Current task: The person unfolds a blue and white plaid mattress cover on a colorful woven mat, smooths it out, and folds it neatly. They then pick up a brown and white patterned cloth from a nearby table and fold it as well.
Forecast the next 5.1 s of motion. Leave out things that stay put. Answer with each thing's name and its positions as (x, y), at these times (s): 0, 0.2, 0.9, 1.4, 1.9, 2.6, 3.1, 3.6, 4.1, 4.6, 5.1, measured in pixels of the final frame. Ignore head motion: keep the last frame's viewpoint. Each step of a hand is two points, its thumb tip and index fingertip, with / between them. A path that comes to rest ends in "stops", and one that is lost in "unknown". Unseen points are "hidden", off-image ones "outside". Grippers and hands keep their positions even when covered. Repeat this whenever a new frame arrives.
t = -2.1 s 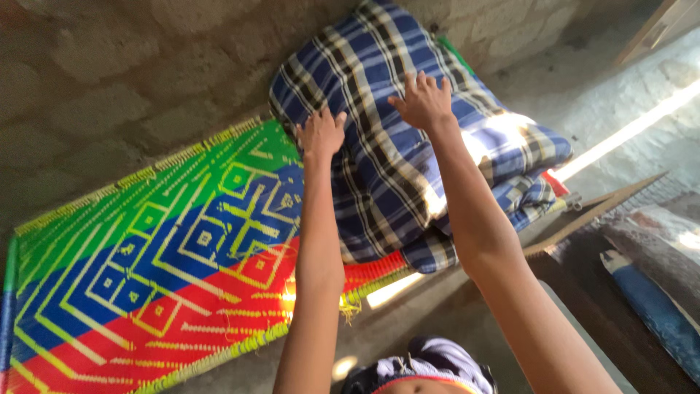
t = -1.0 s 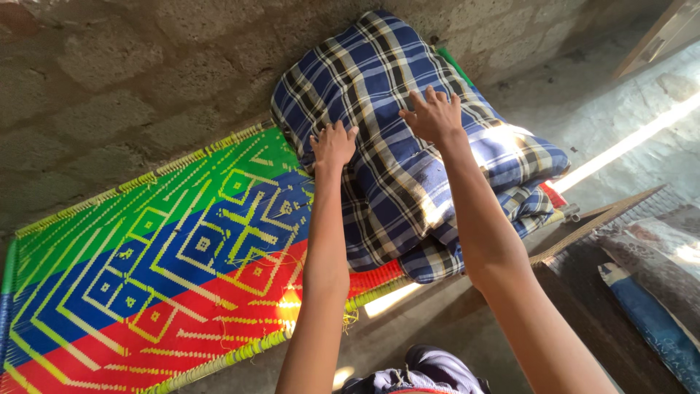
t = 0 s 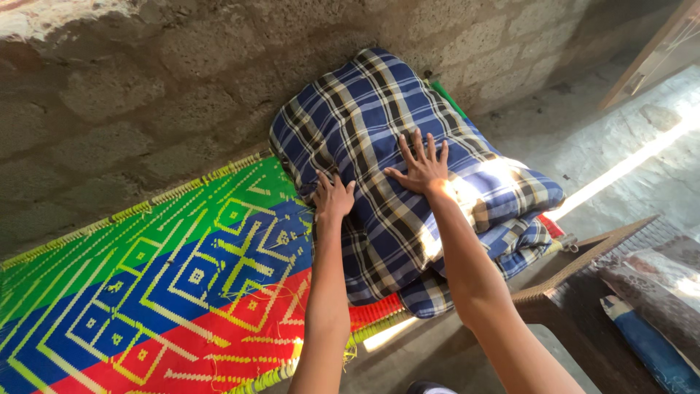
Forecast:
blue and white plaid mattress: (402, 184) (402, 184) (405, 177) (404, 175) (402, 177) (384, 179) (376, 173) (376, 174) (376, 175) (368, 183) (362, 193)
left hand: (351, 181)/(333, 173) (350, 184)/(334, 177) (338, 195)/(305, 209) (328, 200)/(309, 216) (329, 202)/(312, 219) (293, 203)/(288, 214) (290, 201)/(288, 225) (289, 202)/(280, 218) (286, 201)/(287, 207) (258, 179)/(266, 190) (243, 165)/(242, 167)
right hand: (383, 172)/(400, 137) (383, 169)/(400, 135) (394, 159)/(405, 135) (391, 156)/(409, 143) (383, 155)/(398, 156) (362, 159)/(380, 161) (415, 136)/(448, 124) (374, 151)/(397, 130) (274, 259)/(307, 239) (289, 252)/(301, 258) (270, 261)/(286, 265)

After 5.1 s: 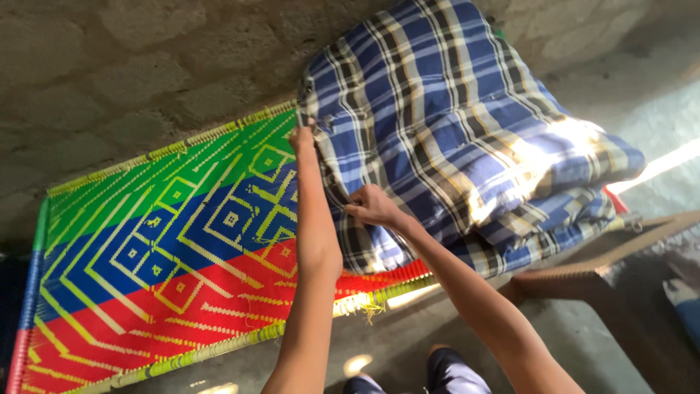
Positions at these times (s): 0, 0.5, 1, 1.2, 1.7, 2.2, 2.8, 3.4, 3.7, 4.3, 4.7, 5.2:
blue and white plaid mattress: (451, 142) (437, 159) (430, 146) (437, 148) (443, 144) (436, 142) (417, 143) (420, 146) (427, 146) (410, 143) (407, 147) (378, 160)
left hand: (313, 114)/(310, 117) (285, 113)/(277, 105) (268, 127)/(263, 122) (296, 148)/(292, 142) (297, 150)/(279, 146) (305, 147)/(283, 136) (304, 152)/(299, 134) (304, 149)/(293, 144) (306, 146)/(278, 137) (292, 152)/(282, 132) (273, 146)/(263, 122) (223, 142)/(216, 117)
right hand: (350, 207)/(364, 213) (326, 216)/(341, 218) (308, 227)/(320, 228) (313, 224)/(325, 223) (315, 223)/(325, 191) (314, 213)/(320, 183) (315, 206)/(320, 182) (308, 218)/(316, 186) (307, 225)/(318, 185) (305, 207)/(317, 192) (291, 200)/(304, 192) (244, 208)/(260, 203)

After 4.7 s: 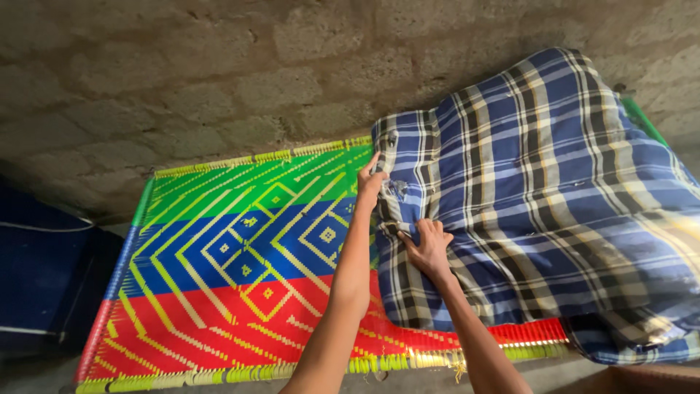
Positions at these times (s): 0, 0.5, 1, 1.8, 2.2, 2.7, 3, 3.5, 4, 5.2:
blue and white plaid mattress: (541, 210) (508, 216) (472, 233) (452, 224) (447, 226) (476, 221) (486, 223) (485, 226) (464, 228) (410, 234)
left hand: (386, 175)/(381, 150) (345, 162)/(344, 138) (305, 197)/(303, 175) (310, 201)/(298, 181) (312, 202)/(301, 183) (311, 195)/(301, 177) (311, 199)/(304, 182) (309, 201)/(303, 184) (309, 203)/(301, 188) (245, 206)/(244, 183)
right hand: (400, 236)/(415, 230) (353, 231)/(367, 230) (309, 266)/(324, 253) (303, 273)/(320, 259) (306, 269)/(321, 255) (303, 263)/(319, 246) (308, 265)/(321, 248) (310, 266)/(322, 250) (303, 267)/(324, 252) (245, 264)/(265, 261)

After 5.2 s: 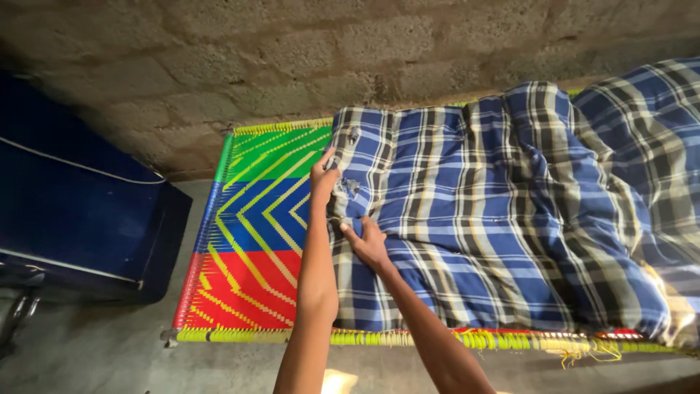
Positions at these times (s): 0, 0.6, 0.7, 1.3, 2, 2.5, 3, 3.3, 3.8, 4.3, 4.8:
blue and white plaid mattress: (520, 213) (504, 211) (503, 213) (489, 217) (469, 218) (462, 216) (452, 220) (438, 223) (415, 234) (384, 230) (376, 231)
left hand: (339, 170)/(336, 147) (331, 183)/(305, 172) (329, 184)/(312, 167) (292, 198)/(291, 183) (273, 211)/(268, 207) (284, 240)/(279, 236) (274, 253)/(263, 246) (254, 247)/(250, 239) (228, 246)/(229, 241) (195, 247)/(195, 247) (185, 245)/(180, 243)
right hand: (342, 229)/(358, 228) (400, 188)/(408, 154) (425, 185)/(444, 154) (427, 191)/(430, 173) (401, 204)/(412, 179) (408, 202)/(421, 213) (395, 220)/(402, 219) (382, 219)/(391, 227) (356, 222)/(364, 230) (321, 221)/(332, 230) (305, 224)/(316, 233)

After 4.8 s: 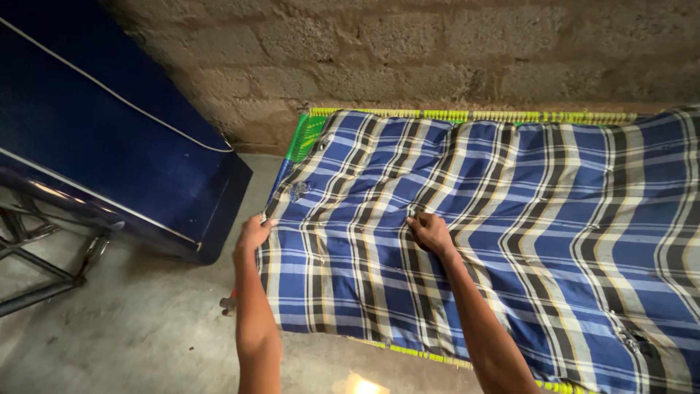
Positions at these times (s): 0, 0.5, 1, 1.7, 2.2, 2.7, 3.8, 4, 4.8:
blue and white plaid mattress: (487, 239) (493, 232) (508, 240) (500, 231) (499, 225) (505, 229) (507, 233) (507, 232) (516, 225)
left hand: (276, 219)/(269, 215) (277, 243)/(258, 261) (276, 240)/(259, 255) (332, 177)/(338, 158) (352, 175)/(342, 158) (350, 173)/(337, 155) (350, 176)/(331, 156) (350, 172)/(331, 151) (346, 168)/(329, 151)
right hand: (408, 218)/(417, 229) (411, 215)/(420, 224) (423, 214)/(430, 228) (434, 171)/(446, 147) (432, 166)/(450, 149) (431, 162)/(451, 146) (427, 160)/(444, 143) (425, 176)/(438, 152) (481, 160)/(505, 135)

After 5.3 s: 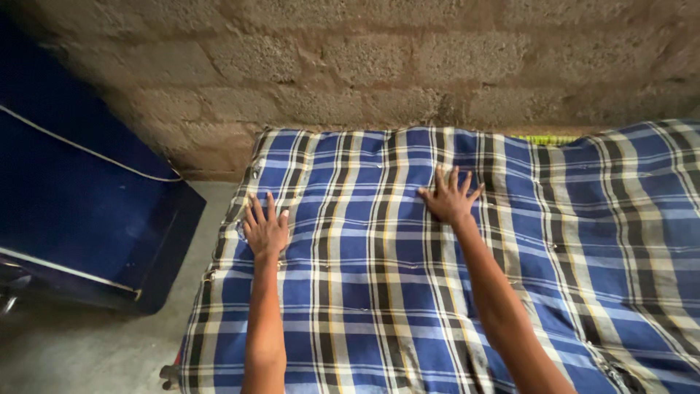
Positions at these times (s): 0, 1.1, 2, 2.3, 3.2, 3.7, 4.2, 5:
left hand: (287, 212)/(269, 193) (283, 217)/(271, 197) (281, 241)/(272, 222) (256, 270)/(223, 264) (297, 330)/(223, 313) (289, 332)/(226, 306) (283, 314)/(234, 293) (324, 281)/(308, 257)
right hand: (420, 187)/(439, 164) (445, 201)/(465, 179) (423, 256)/(422, 221) (443, 288)/(424, 261) (469, 356)/(434, 281) (462, 362)/(435, 281) (477, 352)/(448, 270) (501, 281)/(507, 237)

